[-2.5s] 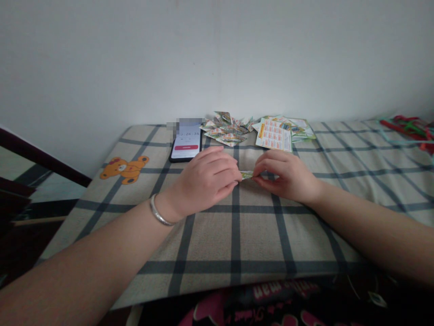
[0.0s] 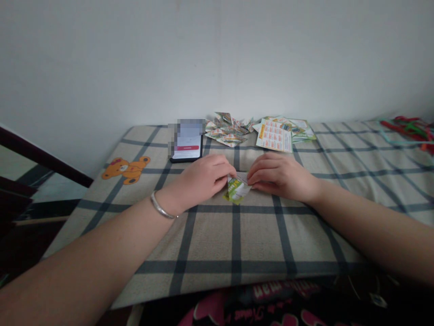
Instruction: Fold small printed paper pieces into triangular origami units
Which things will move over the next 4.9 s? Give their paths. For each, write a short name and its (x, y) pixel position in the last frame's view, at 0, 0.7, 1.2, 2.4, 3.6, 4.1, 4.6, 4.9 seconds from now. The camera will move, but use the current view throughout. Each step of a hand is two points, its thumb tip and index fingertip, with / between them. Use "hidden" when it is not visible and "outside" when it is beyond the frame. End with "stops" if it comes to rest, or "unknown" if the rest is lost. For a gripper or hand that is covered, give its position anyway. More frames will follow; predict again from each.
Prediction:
small folded green printed paper: (237, 188) (239, 185) (242, 181) (241, 180) stops
left hand: (228, 176)/(234, 179) (235, 187)/(239, 187) (238, 193)/(241, 190) (235, 182)/(236, 181) (237, 190)/(243, 191) (234, 190)/(241, 190) (233, 187)/(240, 188) (231, 188)/(239, 187)
right hand: (253, 187)/(248, 186) (251, 190)/(250, 190) (250, 191)/(251, 190) (247, 180)/(249, 182) (249, 181)/(246, 182) (250, 189)/(245, 189) stops

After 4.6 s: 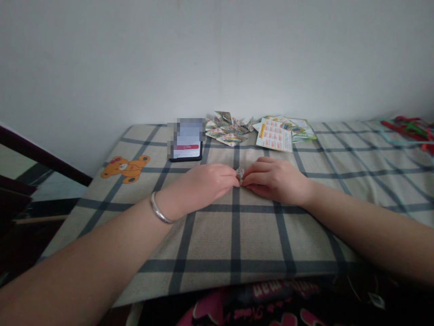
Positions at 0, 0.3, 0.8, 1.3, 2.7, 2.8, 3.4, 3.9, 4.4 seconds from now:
left hand: (233, 187)/(239, 187) (231, 187)/(239, 187) (230, 186)/(242, 186) (231, 189)/(240, 187) (222, 187)/(230, 188) (222, 187)/(228, 188) (216, 184)/(222, 191) (217, 181)/(220, 189) (231, 184)/(237, 168)
right hand: (248, 188)/(243, 187) (249, 187)/(243, 187) (249, 185)/(244, 184) (249, 185)/(244, 187) (266, 186)/(261, 191) (267, 186)/(262, 191) (274, 184)/(266, 191) (270, 182)/(268, 185) (257, 182)/(254, 176)

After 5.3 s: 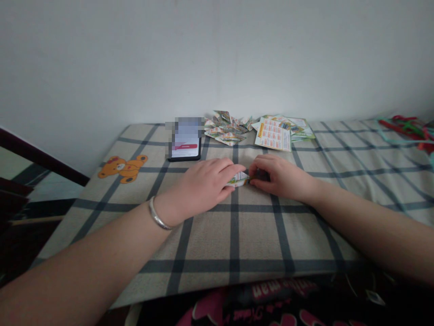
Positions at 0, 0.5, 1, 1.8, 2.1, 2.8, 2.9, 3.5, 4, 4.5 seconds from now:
left hand: (232, 187)/(242, 170) (235, 187)/(237, 181) (236, 184)/(233, 184) (235, 177)/(233, 180) (236, 176)/(233, 180) (236, 176)/(233, 180) (236, 175)/(233, 180) (238, 179)/(233, 183) stops
right hand: (253, 181)/(252, 179) (251, 183)/(248, 183) (248, 182)/(247, 183) (250, 177)/(249, 174) (250, 177)/(248, 174) (248, 175)/(244, 171) (249, 176)/(244, 172) (247, 177)/(246, 179) (246, 179)/(247, 180) (248, 176)/(249, 179)

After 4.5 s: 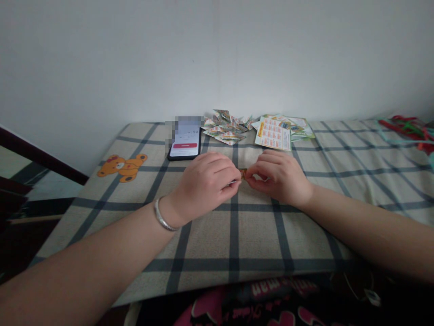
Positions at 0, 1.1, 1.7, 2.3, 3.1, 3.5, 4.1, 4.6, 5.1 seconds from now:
small folded green printed paper: (242, 175) (239, 169) (238, 169) (238, 164) (238, 167) (240, 169) (244, 169) (241, 170) (240, 172)
left hand: (237, 179)/(236, 183) (232, 175)/(238, 168) (232, 173)/(233, 171) (227, 170)/(224, 171) (232, 176)/(227, 177) (240, 186)/(236, 173) (232, 176)/(239, 170) (229, 171)/(237, 150) (235, 176)/(229, 177)
right hand: (248, 176)/(249, 178) (256, 169)/(253, 169) (253, 171)/(251, 171) (255, 166)/(254, 165) (248, 172)/(247, 169) (243, 182)/(242, 175) (248, 176)/(247, 172) stops

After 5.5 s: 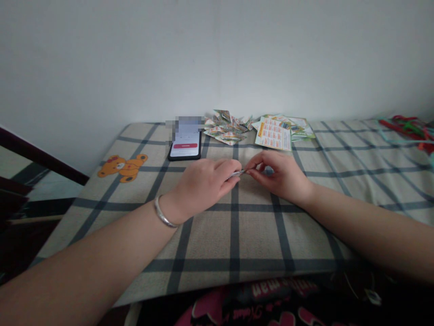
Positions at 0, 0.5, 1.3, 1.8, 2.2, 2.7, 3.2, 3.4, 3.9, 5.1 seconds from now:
left hand: (236, 177)/(236, 170) (236, 176)/(235, 169) (235, 177)/(234, 174) (235, 179)/(232, 176) (234, 178)/(229, 177) (235, 178)/(231, 178) (235, 179)/(230, 180) (236, 179)/(230, 180) (235, 180)/(230, 180) (236, 178)/(232, 176)

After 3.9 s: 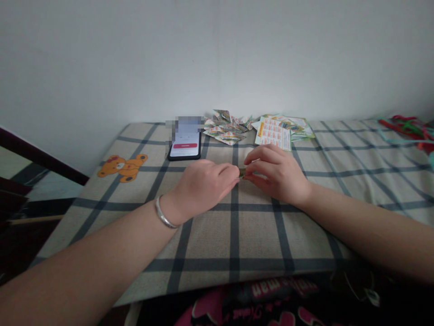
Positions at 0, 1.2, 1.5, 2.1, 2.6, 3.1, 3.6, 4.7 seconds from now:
small folded green printed paper: (241, 172) (242, 171) (241, 174) (237, 166) (237, 159) (238, 170) (238, 173) (238, 175)
left hand: (235, 180)/(229, 179) (236, 178)/(231, 175) (235, 178)/(232, 172) (229, 169)/(233, 161) (222, 162)/(222, 161) (234, 174)/(232, 174) (235, 175)/(232, 176) (237, 177)/(234, 178)
right hand: (247, 175)/(247, 176) (244, 177)/(243, 171) (244, 177)/(244, 177) (251, 171)/(253, 173) (255, 162)/(257, 166) (246, 173)/(249, 174) (246, 176)/(248, 176) (246, 176)/(247, 178)

